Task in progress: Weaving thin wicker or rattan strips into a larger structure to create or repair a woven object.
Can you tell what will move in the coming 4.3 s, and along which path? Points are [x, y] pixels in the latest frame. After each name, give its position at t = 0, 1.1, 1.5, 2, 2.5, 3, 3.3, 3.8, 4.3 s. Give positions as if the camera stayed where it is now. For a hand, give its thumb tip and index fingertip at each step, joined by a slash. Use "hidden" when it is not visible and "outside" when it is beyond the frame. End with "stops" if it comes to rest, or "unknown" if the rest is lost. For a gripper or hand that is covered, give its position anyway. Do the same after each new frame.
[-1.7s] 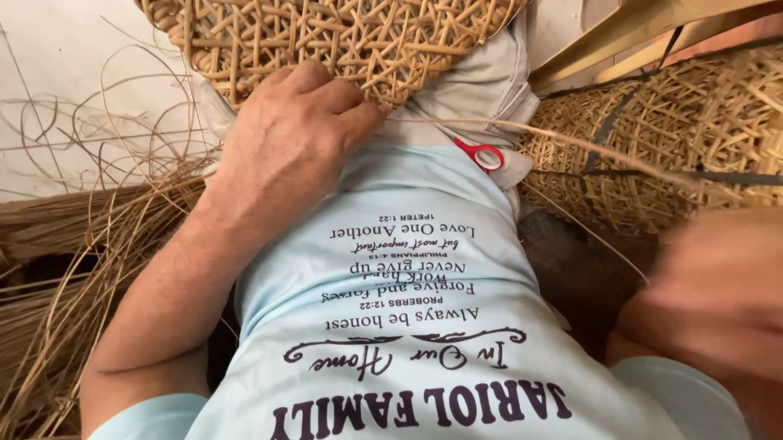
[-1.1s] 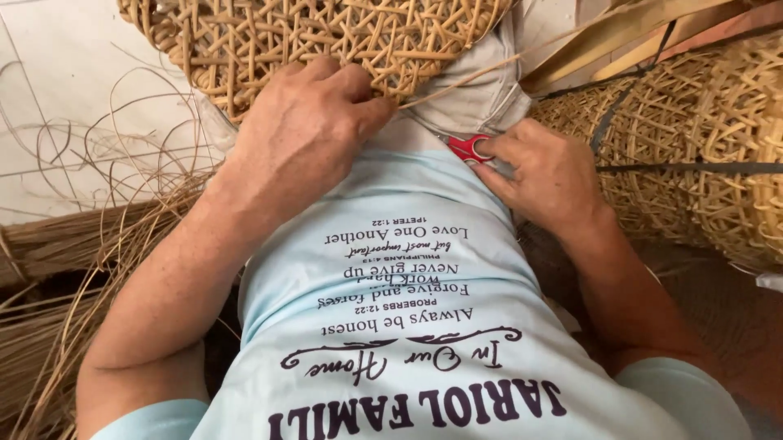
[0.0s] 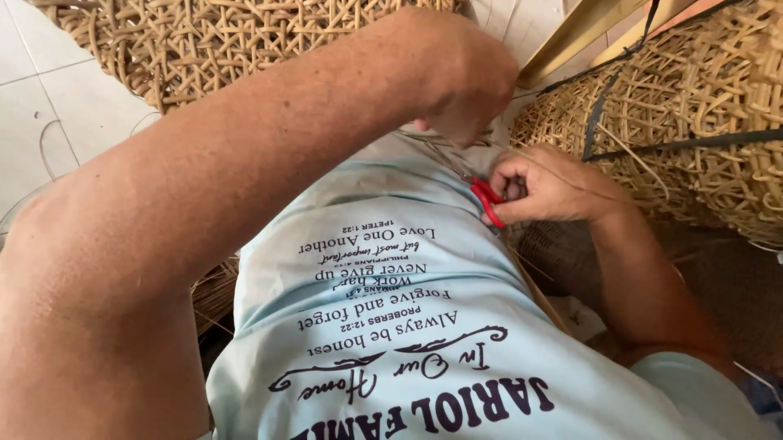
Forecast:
red-handled scissors: [482, 193] [497, 202] [504, 188] [501, 200] [495, 198] [494, 198] [495, 197] [490, 193] [481, 194]
light tan rattan strip: [630, 153] [615, 133] [603, 148] [590, 136] [577, 124] hidden hidden hidden [663, 115]
left hand: [443, 125]/[441, 131] [566, 107]/[537, 125] [558, 114]/[535, 128] [530, 132]/[527, 138] [522, 104]/[516, 109] [548, 119]/[528, 126] [552, 109]/[534, 119] [556, 131]/[541, 143] [589, 75]/[573, 102]
right hand: [497, 221]/[502, 206] [488, 234]/[495, 200] [481, 225]/[488, 192] [488, 238]/[493, 197] [491, 229]/[503, 201] [486, 233]/[499, 203] [486, 231]/[497, 202] [482, 225]/[495, 203] [493, 209]/[507, 204]

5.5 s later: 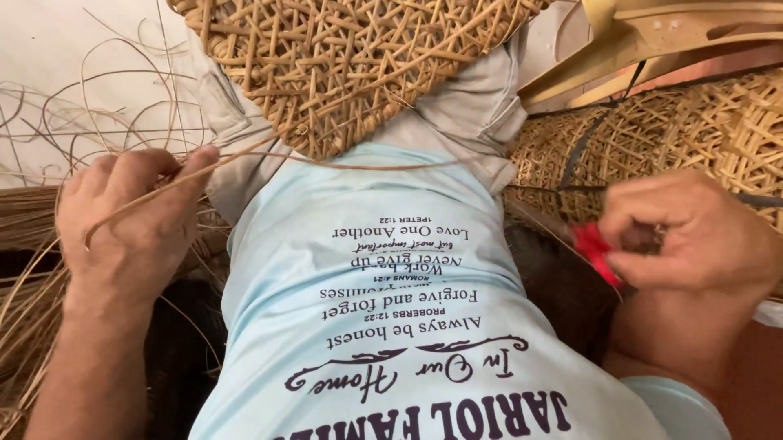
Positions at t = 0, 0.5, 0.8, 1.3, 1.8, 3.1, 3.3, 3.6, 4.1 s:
red-handled scissors: [587, 242] [469, 166] [457, 154] [481, 169] [481, 169] [481, 169] [481, 169] [481, 169] hidden
woven rattan panel: [349, 61] [349, 61] [349, 61] [337, 82] [349, 84] [407, 118] [407, 118] [407, 118] [347, 80]
light tan rattan strip: [202, 174] [232, 169] [232, 169] [330, 124] [338, 127] [494, 116] [489, 122] [423, 147] [269, 123]
left hand: [204, 144]/[183, 151] [154, 188]/[112, 113] unknown
right hand: [602, 262]/[615, 257] [495, 186]/[516, 184] [496, 170]/[496, 159] [413, 92]/[408, 78] [418, 139]/[395, 129] [501, 116]/[535, 97] [501, 140]/[528, 132] [446, 172]/[469, 126] [415, 170]/[402, 154]

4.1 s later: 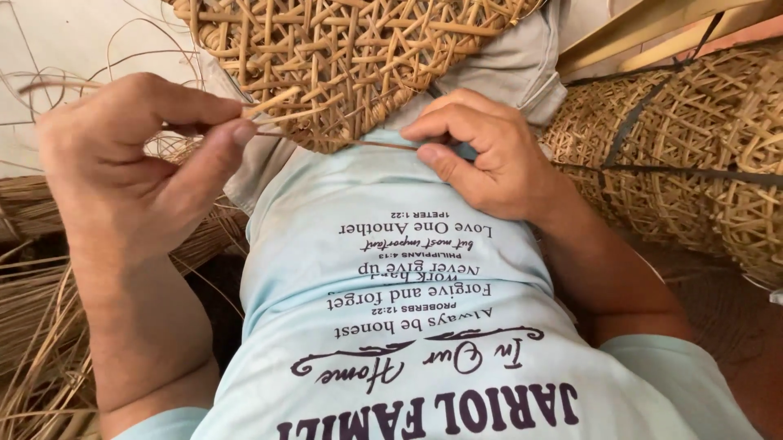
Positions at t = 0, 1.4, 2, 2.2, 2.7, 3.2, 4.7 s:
woven rattan panel: [349, 55] [357, 46] [354, 44] [358, 42] [351, 40] [351, 41] [356, 31]
light tan rattan strip: [267, 105] [87, 113] [104, 111] [87, 114] [316, 104] [92, 113] [80, 113]
left hand: [245, 120]/[224, 116] [317, 99]/[317, 104] [308, 119]/[309, 107] [311, 101]/[319, 89] [286, 101]/[289, 85] [309, 91]/[300, 100] [342, 94]/[331, 100]
right hand: [426, 155]/[411, 137] [417, 152]/[394, 136] [420, 153]/[398, 130] [423, 143]/[407, 126] [378, 120]/[359, 101] [411, 141]/[390, 125] [401, 97]/[374, 78]

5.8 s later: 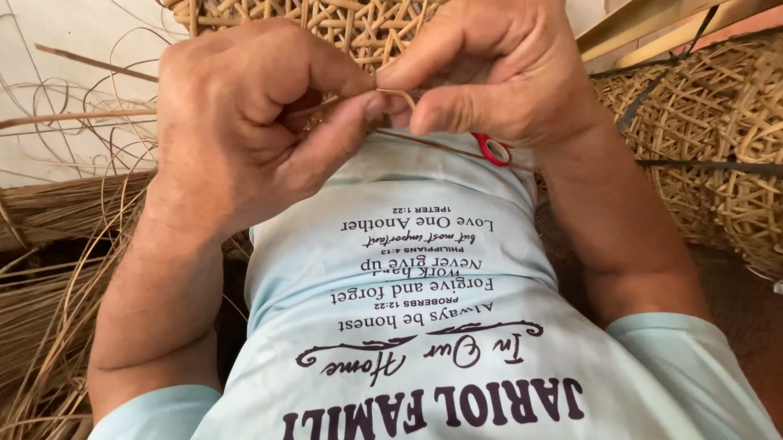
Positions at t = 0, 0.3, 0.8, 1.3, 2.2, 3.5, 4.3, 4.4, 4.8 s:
woven rattan panel: [349, 31] [349, 31] [349, 31] [349, 31] [349, 31] [349, 31] [349, 31] [349, 31] [333, 43]
light tan rattan strip: [391, 93] [374, 88] [357, 103] [336, 103] [363, 131] [310, 71] [269, 97] [266, 118] [272, 121]
left hand: [385, 102]/[349, 109] [374, 99]/[344, 97] [352, 113]/[329, 113] [326, 102]/[303, 117] [355, 129]/[329, 117] [337, 109]/[297, 105] [303, 118]/[300, 97] [313, 125]/[305, 108] [316, 108]/[310, 104]
right hand: [412, 131]/[401, 89] [396, 111]/[398, 85] [383, 105]/[387, 88] [394, 90]/[391, 83] [422, 148]/[388, 134] [371, 72]/[370, 100] [345, 123]/[344, 145] [367, 130]/[361, 132] [405, 141]/[395, 131]

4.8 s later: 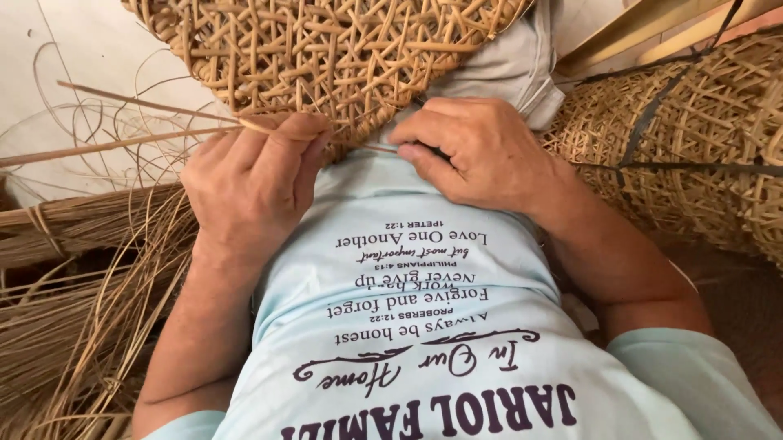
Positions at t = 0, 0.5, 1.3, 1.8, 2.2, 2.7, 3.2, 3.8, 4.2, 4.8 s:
woven rattan panel: [330, 55] [324, 57] [332, 60] [332, 60] [331, 47] [319, 47] [327, 57] [324, 62] [330, 56] [367, 40]
light tan rattan strip: [275, 132] [274, 141] [287, 158] [293, 177] [303, 139] [338, 136] [334, 143] [339, 97] [346, 102] [361, 117]
left hand: [318, 118]/[312, 114] [317, 132]/[309, 129] [327, 124]/[319, 130] [331, 140]/[334, 142] [339, 124]/[338, 115] [340, 154]/[336, 86] [346, 186]/[338, 107] [278, 182]/[281, 128] [278, 97]/[256, 115] [309, 171]/[330, 96]
right hand: [407, 147]/[397, 138] [378, 133]/[351, 110] [400, 130]/[391, 107] [388, 136]/[390, 135] [357, 119]/[340, 110] [358, 104]/[345, 95] [362, 115]/[342, 103] [366, 105]/[365, 99] [368, 117]/[374, 110] [369, 131]/[384, 135]

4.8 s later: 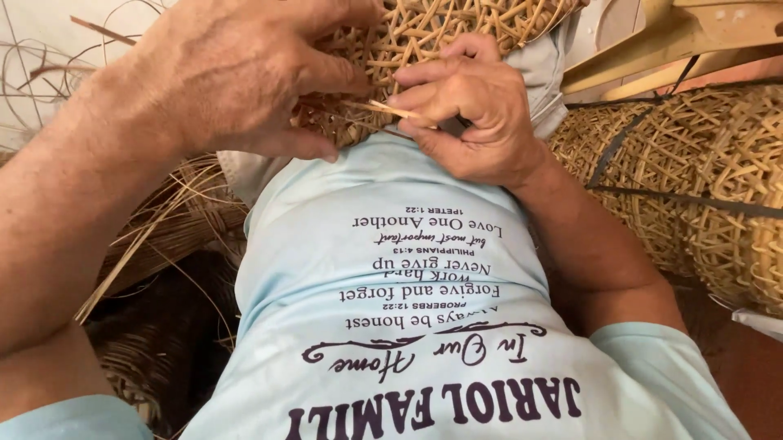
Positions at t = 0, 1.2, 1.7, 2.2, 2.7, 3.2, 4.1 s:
woven rattan panel: [410, 37] [409, 45] [399, 47] [402, 48] [412, 49] [410, 50] [401, 52]
light tan rattan strip: [391, 110] [409, 92] [411, 87] [414, 99] [419, 110] [404, 100] [412, 96]
left hand: [327, 156]/[363, 84] [310, 112]/[348, 69] [293, 96]/[325, 83] [290, 115]/[345, 75] [301, 127]/[370, 93] [293, 137]/[358, 87] [289, 123]/[356, 76]
right hand: [395, 126]/[413, 131] [418, 114]/[445, 110] [416, 110]/[441, 104] [424, 125]/[444, 120] [436, 120]/[460, 111] [419, 119]/[443, 105] [422, 117]/[445, 110]

